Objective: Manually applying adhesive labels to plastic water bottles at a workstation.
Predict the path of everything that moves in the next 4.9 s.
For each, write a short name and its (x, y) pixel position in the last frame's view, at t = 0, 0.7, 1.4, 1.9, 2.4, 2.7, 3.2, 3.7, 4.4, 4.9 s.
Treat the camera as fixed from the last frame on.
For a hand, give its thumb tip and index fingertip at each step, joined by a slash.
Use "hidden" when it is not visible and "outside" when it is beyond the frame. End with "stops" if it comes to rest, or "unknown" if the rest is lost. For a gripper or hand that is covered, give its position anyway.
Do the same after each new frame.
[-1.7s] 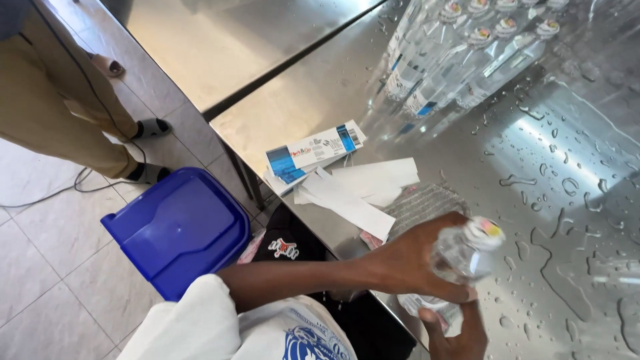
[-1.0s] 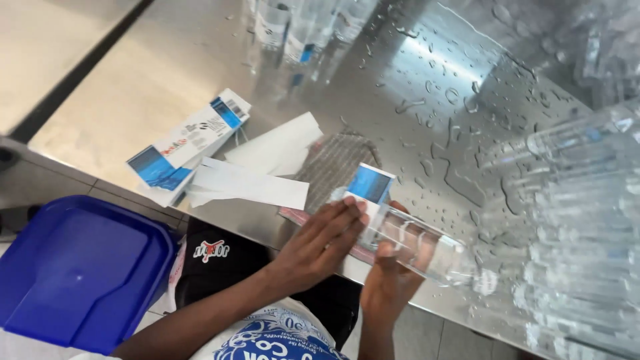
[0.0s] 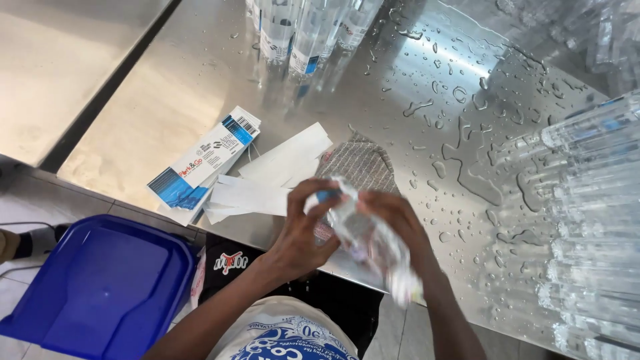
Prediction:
clear plastic water bottle: (366, 238) (340, 78) stops
clear plastic water bottle: hidden hidden (599, 299) (395, 206) (375, 198) stops
blue and white bottle label: hidden hidden hidden hidden (208, 169) (206, 164) (355, 223) (383, 245) (378, 248) (368, 250)
left hand: (348, 230)/(342, 199) (331, 241)/(313, 204) (340, 254)/(345, 231) (271, 222)/(273, 207) (211, 194)/(196, 174) (195, 200)/(196, 188) (331, 261)/(330, 239) (364, 237)/(365, 222) (352, 229)/(360, 217) (373, 241)/(370, 207)
right hand: (348, 241)/(364, 196) (369, 94)/(411, 48) (588, 285)/outside (399, 188)/(419, 158) (380, 194)/(405, 168) (396, 240)/(413, 212) (368, 225)/(386, 192) (370, 244)/(392, 222) (403, 248)/(405, 245) (397, 247)/(396, 241)

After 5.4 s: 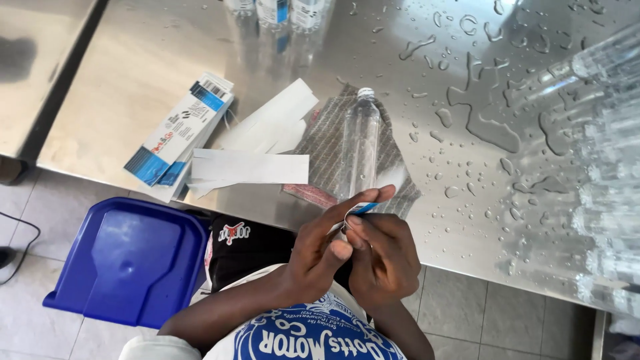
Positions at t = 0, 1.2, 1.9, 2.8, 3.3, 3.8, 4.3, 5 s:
blue and white bottle label: (355, 212) (353, 217) (353, 214) (417, 169) (454, 154) (332, 202) (362, 195) (279, 173)
white backing paper strip: hidden hidden hidden (282, 137) (251, 141) (262, 122) stops
left hand: (343, 245)/(371, 190) (358, 226)/(384, 200) (341, 205)/(372, 202) (204, 113)/(224, 100) (233, 147)/(238, 133) (318, 193)/(321, 203) (342, 191)/(343, 188) (255, 151)/(275, 142)
right hand: (357, 228)/(355, 220) (373, 233)/(367, 217) (363, 233)/(355, 211) (470, 205)/(484, 189) (462, 220)/(445, 216) (402, 242)/(407, 218) (383, 214)/(388, 208) (396, 188)/(411, 184)

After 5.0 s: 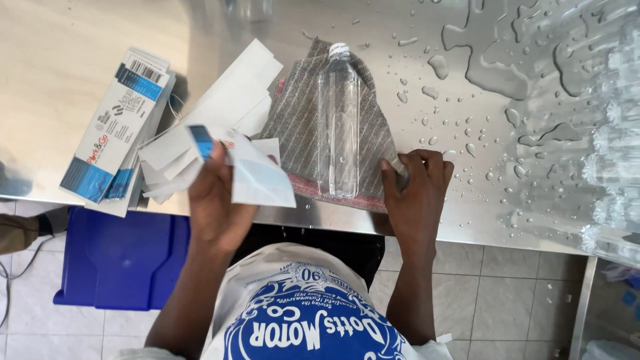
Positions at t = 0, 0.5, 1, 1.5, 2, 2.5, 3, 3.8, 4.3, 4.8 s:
clear plastic water bottle: (339, 124) (339, 124) (339, 124) (339, 124) (339, 124) (339, 124) (339, 124) (346, 120) (341, 138) (279, 182)
blue and white bottle label: (245, 165) (198, 123) (219, 139) (292, 155) (355, 169) (347, 164) (346, 164) (351, 165) (379, 239) (348, 234)
left hand: (212, 142)/(233, 130) (167, 145)/(174, 116) (182, 152)/(193, 125) (262, 160)/(273, 142) (328, 174)/(322, 158) (323, 163)/(314, 145) (322, 164)/(314, 145) (326, 167)/(320, 137) (291, 206)/(284, 92) (300, 170)/(265, 118)
right hand: (385, 162)/(403, 154) (334, 174)/(331, 158) (368, 154)/(366, 137) (419, 188)/(417, 172) (386, 171)/(386, 176) (370, 168)/(375, 158) (371, 168)/(371, 171) (346, 186)/(378, 162) (369, 241)/(417, 175) (313, 227)/(346, 186)

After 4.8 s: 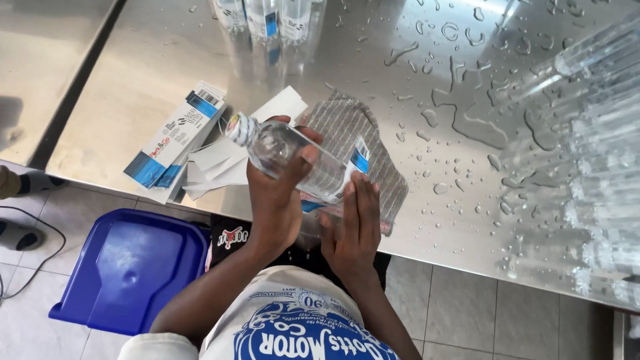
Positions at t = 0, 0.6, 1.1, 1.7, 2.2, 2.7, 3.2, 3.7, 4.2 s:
clear plastic water bottle: (298, 162) (310, 179) (418, 189) (354, 255) (332, 248) (331, 120) outside (326, 2) (326, 2)
clear plastic water bottle: hidden hidden hidden hidden hidden hidden (601, 41) (624, 34) (577, 53)
blue and white bottle label: (345, 185) (344, 218) (353, 181) (337, 192) (330, 197) (299, 122) (320, 28) stops
left hand: (314, 155)/(293, 125) (326, 179)/(317, 133) (393, 223)/(373, 153) (340, 228)/(337, 204) (336, 193)/(335, 177) (326, 200)/(287, 156) (293, 198)/(263, 171) (295, 202)/(271, 179) (280, 176)/(275, 147)
right hand: (318, 218)/(347, 185) (328, 238)/(345, 171) (372, 198)/(407, 177) (338, 263)/(371, 243) (341, 260)/(345, 251) (327, 144)/(351, 117) (320, 6)/outside (615, 27)/outside (555, 55)/outside

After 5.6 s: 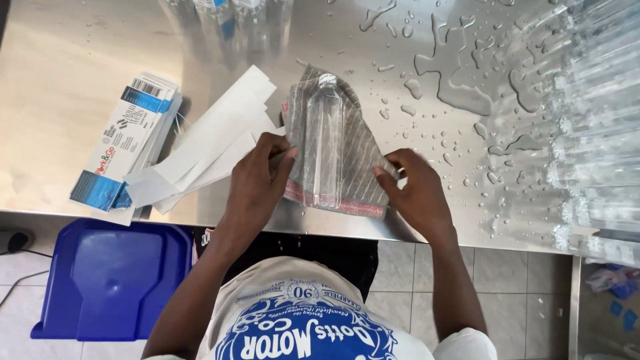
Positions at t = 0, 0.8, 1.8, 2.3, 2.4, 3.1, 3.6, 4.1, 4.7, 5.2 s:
clear plastic water bottle: (325, 142) (326, 128) (327, 140) stops
gray striped cloth with pink edge: (335, 148) (327, 135) (325, 147) stops
blue and white bottle label: (125, 138) (125, 138) (123, 143) (146, 202) (269, 184) (353, 203) (356, 215) (327, 182) (411, 220) (357, 260)
left hand: (295, 154)/(286, 152) (321, 183)/(327, 146) (151, 157)/(144, 146) (175, 174)/(175, 175) (248, 195)/(242, 189) (333, 194)/(334, 180) (344, 201)/(351, 188) (301, 170)/(297, 146) (339, 231)/(349, 215) (359, 268)/(383, 220)
right hand: (375, 173)/(382, 164) (340, 159)/(347, 131) (430, 187)/(436, 187) (338, 204)/(343, 182) (323, 196)/(337, 153) (343, 196)/(353, 173) (358, 198)/(362, 190) (389, 221)/(387, 215) (460, 223)/(455, 221) (359, 251)/(354, 244)

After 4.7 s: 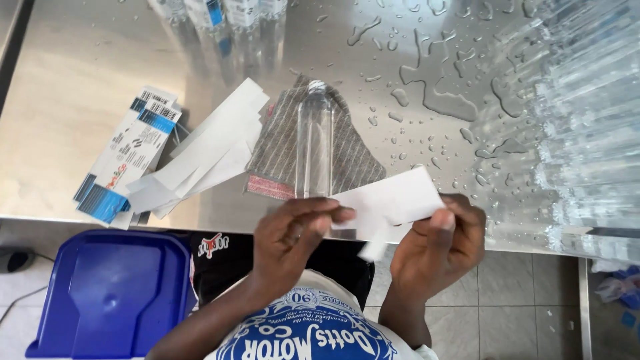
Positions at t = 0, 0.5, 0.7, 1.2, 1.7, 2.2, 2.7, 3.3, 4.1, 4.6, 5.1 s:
blue and white bottle label: (385, 202) (333, 236) (321, 225) (371, 168) (444, 171) (307, 168) (328, 208) (318, 183) (322, 175) (321, 173) (328, 177)
white backing paper strip: hidden hidden hidden (243, 150) (201, 160) stops
left hand: (322, 220)/(332, 205) (338, 249)/(361, 204) (309, 219)/(348, 196) (177, 144)/(198, 118) (237, 185)/(222, 167) (283, 187)/(267, 149) (317, 201)/(294, 138) (311, 214)/(297, 181) (301, 172)/(291, 154) (302, 173)/(292, 154) (307, 179)/(298, 164)
right hand: (438, 210)/(435, 209) (343, 240)/(338, 234) (345, 231)/(341, 217) (427, 187)/(430, 176) (465, 198)/(479, 189) (323, 245)/(320, 232) (366, 210)/(362, 188) (347, 190)/(358, 181) (340, 188)/(355, 174) (339, 179)/(349, 171) (327, 196)/(353, 175)

